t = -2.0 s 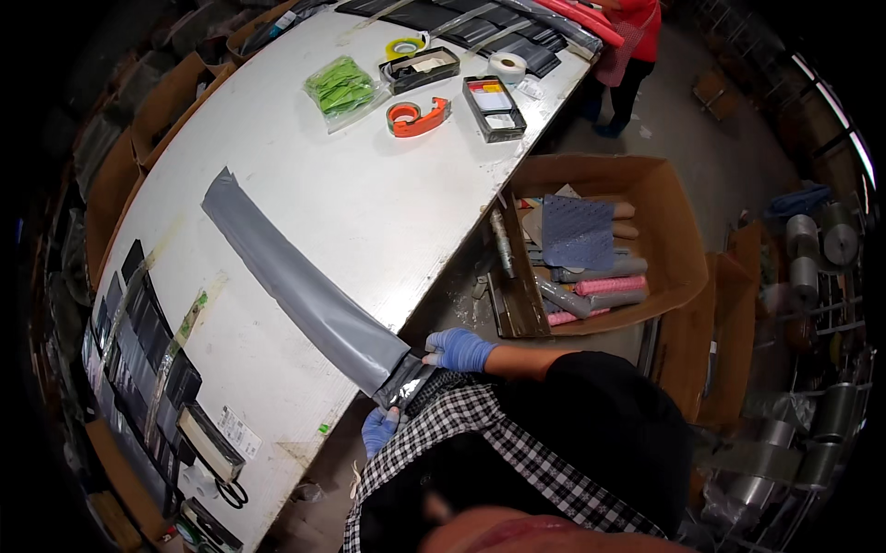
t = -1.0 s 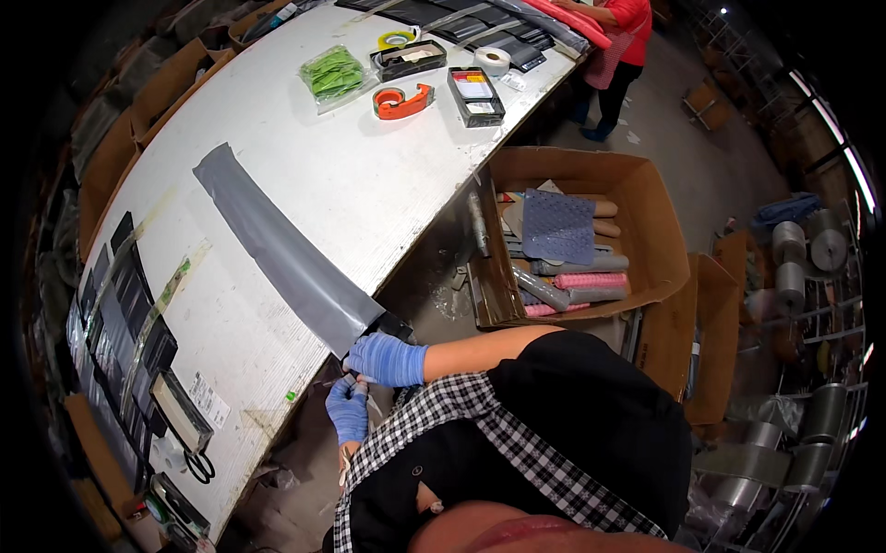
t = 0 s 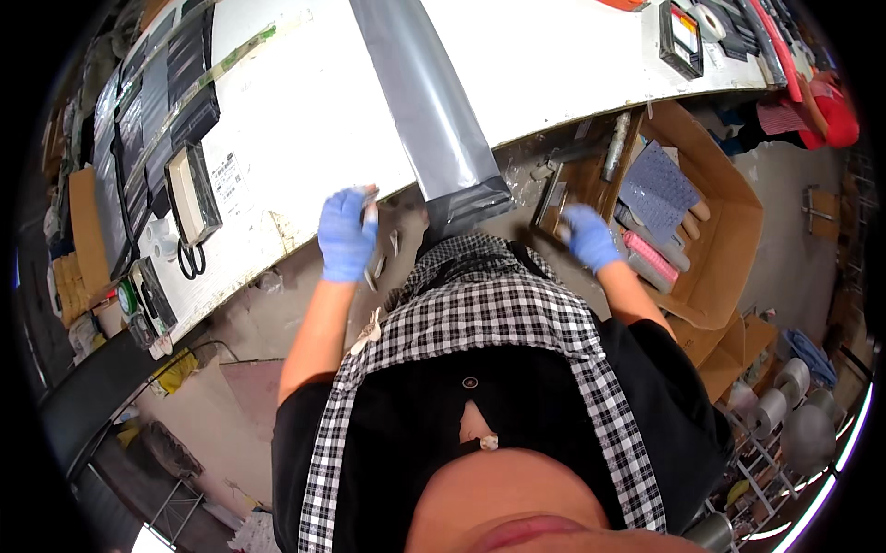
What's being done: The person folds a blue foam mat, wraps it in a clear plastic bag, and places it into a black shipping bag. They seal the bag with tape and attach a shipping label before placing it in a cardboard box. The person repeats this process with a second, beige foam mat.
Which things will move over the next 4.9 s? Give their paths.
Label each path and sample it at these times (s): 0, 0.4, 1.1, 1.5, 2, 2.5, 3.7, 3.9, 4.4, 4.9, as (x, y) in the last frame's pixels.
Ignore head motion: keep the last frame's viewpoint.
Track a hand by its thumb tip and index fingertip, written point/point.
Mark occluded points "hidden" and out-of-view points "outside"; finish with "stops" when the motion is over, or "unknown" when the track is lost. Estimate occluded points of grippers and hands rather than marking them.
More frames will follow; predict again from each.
gray plastic shipping bag: (426, 90) (415, 83) (410, 79) (409, 87) (395, 77) (377, 79) stops
white shipping label: (231, 180) (231, 180) (231, 180) (231, 180) (231, 180) (231, 180) (200, 211) (227, 182) (263, 161) (311, 138)
left hand: (372, 205)/(370, 186) (398, 144)/(402, 137) (395, 160)/(395, 165) (392, 138)/(393, 149) (429, 161)/(392, 126) (270, 184)/(240, 185) (219, 231)/(214, 237) (230, 205)/(225, 213) (244, 211)/(243, 213) (329, 206)/(313, 201)
right hand: (561, 229)/(561, 217) (482, 127)/(478, 122) (462, 144)/(479, 132) (458, 118)/(468, 124) (442, 145)/(455, 108) (417, 200)/(388, 143) (420, 203)/(400, 150) (364, 211)/(347, 179) (361, 211)/(352, 190) (307, 186)/(313, 184)

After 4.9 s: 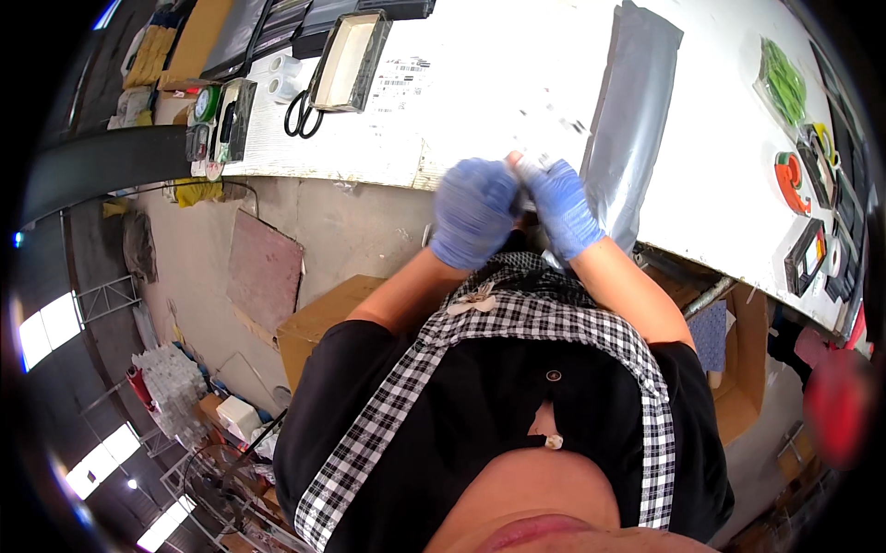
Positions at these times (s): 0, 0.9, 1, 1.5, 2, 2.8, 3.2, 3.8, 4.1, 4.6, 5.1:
gray plastic shipping bag: (627, 131) (627, 131) (627, 131) (627, 131) (627, 131) (627, 131) (627, 131) (664, 144) (637, 144) (659, 149) (621, 139)
white shipping label: (548, 124) (626, 186) (624, 189) (619, 192) (581, 221) (664, 106) (662, 111) (667, 115) (645, 113) (669, 118) (642, 103)
left hand: (515, 187)/(508, 175) (555, 221)/(557, 220) (558, 225)/(559, 225) (556, 231)/(559, 230) (570, 230)/(569, 226) (376, 190)/(373, 178) (625, 139)/(637, 94) (649, 166)/(640, 97) (620, 158)/(605, 87) (626, 197)/(643, 142) (594, 267)/(565, 228)
right hand: (513, 158)/(507, 155) (619, 182)/(608, 172) (615, 183)/(606, 176) (609, 189)/(605, 172) (579, 244)/(585, 225) (694, 135)/(695, 128) (685, 148)/(685, 142) (656, 147)/(690, 118) (645, 211)/(670, 182) (634, 241)/(650, 202) (767, 181)/(778, 176)

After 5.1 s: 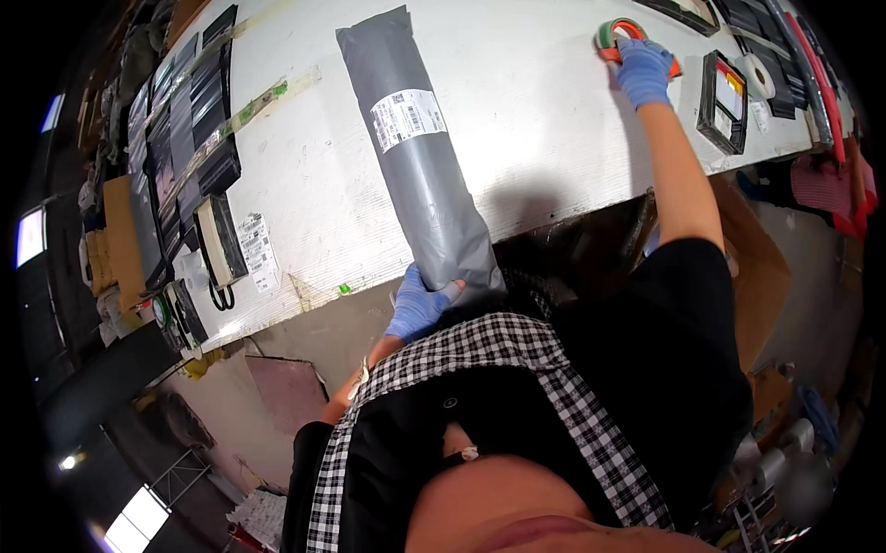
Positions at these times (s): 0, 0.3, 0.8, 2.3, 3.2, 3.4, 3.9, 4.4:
gray plastic shipping bag: (419, 159) (438, 193) (436, 209) (471, 174) (457, 187) (449, 200) (677, 343) hidden
white shipping label: (407, 118) (419, 153) (409, 175) (446, 144) (430, 163) (430, 169) (732, 335) hidden
orange tape dispenser: (634, 47) (595, 196) (548, 297) (607, 250) (585, 70) stops
left hand: (460, 287)/(429, 263) (485, 325)/(467, 296) (477, 327)/(473, 322) (516, 233)/(546, 204) (519, 235)/(540, 218) (489, 266)/(512, 262) (459, 293)/(476, 278) (426, 274)/(441, 247)
right hand: (612, 60)/(621, 45) (646, 182)/(631, 163) (602, 283)/(586, 267) (606, 249)/(628, 209) (527, 221)/(560, 187) (490, 294)/(509, 265) (602, 409)/(619, 377) (573, 299)/(570, 291)

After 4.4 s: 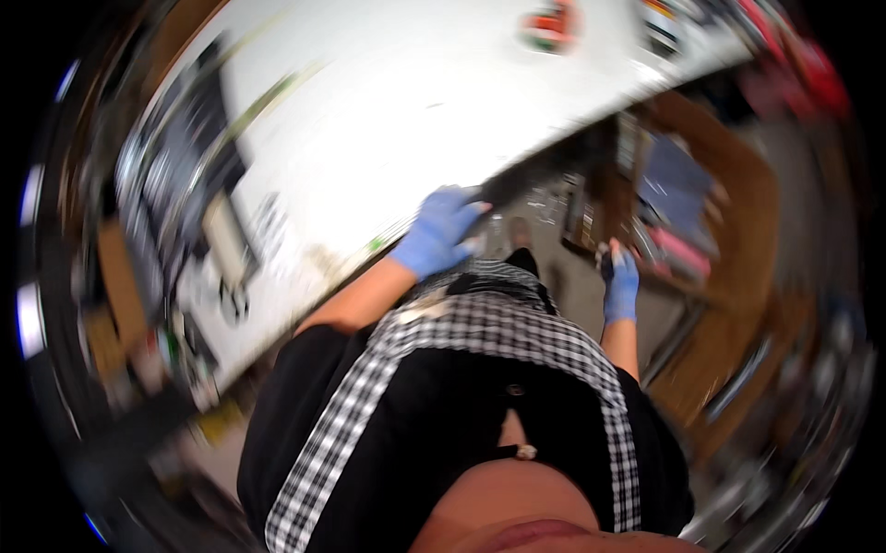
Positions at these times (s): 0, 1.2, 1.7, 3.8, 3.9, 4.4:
blue perforated mat: (674, 187) (674, 187) (674, 187) outside outside (408, 28)
left hand: (475, 239)/(487, 204) (527, 185)/(482, 127) (581, 94)/(565, 48) (292, 110)/(354, 106) (297, 106)/(357, 106) (416, 167)/(387, 125)
right hand: (615, 245)/(609, 241) (576, 268)/(575, 264) (654, 233)/(651, 238) outside outside/(489, 9) (533, 158)/(524, 116)

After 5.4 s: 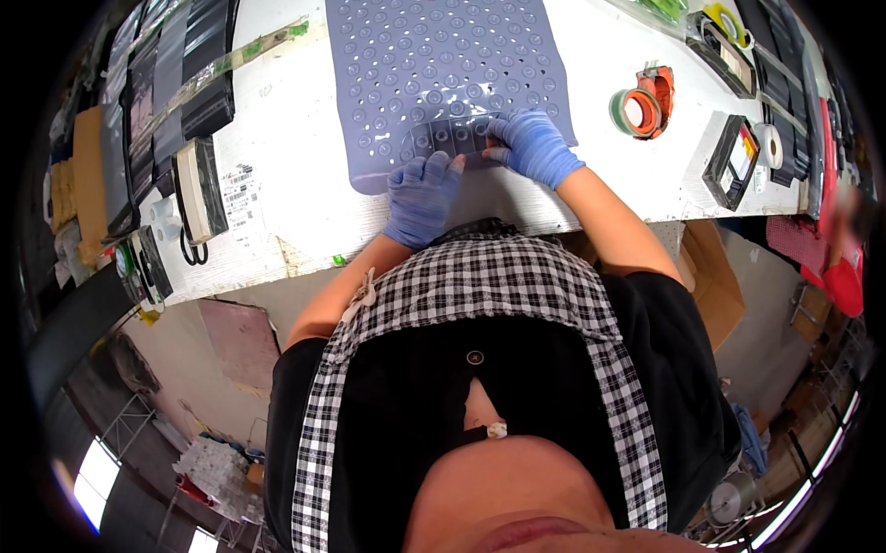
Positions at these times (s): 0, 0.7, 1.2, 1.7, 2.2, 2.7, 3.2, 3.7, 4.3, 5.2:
blue perforated mat: (447, 69) (452, 69) (450, 18) (442, 11) (446, 9) (437, 4) (441, 5) outside outside (442, 38)
left hand: (449, 185)/(461, 158) (451, 169)/(452, 145) (452, 144)/(436, 134) (440, 137)/(420, 137) (441, 157)/(429, 137) (418, 80)/(402, 77) (427, 68)/(413, 52) (436, 21)/(429, 8) outside (362, 96)/(334, 76)
right hand: (488, 150)/(499, 139) (491, 160)/(492, 146) (495, 142)/(509, 129) (496, 124)/(520, 123) (493, 130)/(512, 120) (475, 65)/(498, 63) (471, 62)/(488, 52) (452, 18)/(465, 8) outside (538, 67)/(552, 48)

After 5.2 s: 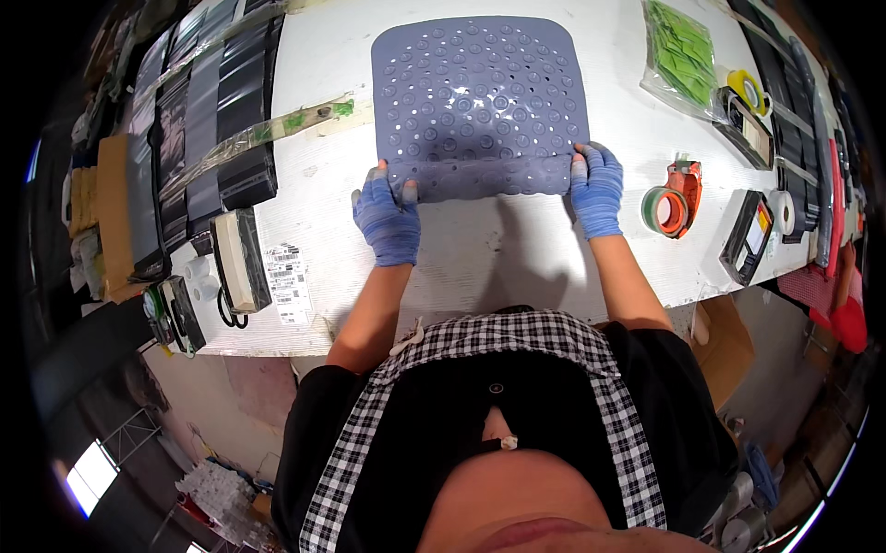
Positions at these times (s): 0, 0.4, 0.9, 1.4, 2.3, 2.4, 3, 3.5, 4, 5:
blue perforated mat: (479, 118) (479, 84) (480, 54) (500, 260) (410, 100) (415, 98) hidden hidden hidden hidden
clear plastic bag: hidden hidden hidden hidden (424, 203) (424, 203) (434, 168) (464, 168) (468, 159) (471, 166)
left hand: (410, 185)/(382, 163) (480, 151)/(474, 108) (471, 76)/(459, 37) (476, 292)/(475, 245) (384, 151)/(380, 95) (387, 150)/(383, 91) unknown
right hand: (573, 160)/(585, 140) (497, 111)/(498, 85) (490, 70)/(485, 35) (500, 298)/(503, 256) (478, 247)/(480, 251) (477, 247)/(480, 250) (409, 220)/(424, 224) (462, 198)/(467, 199) (438, 201)/(439, 191) (434, 222)/(434, 217)

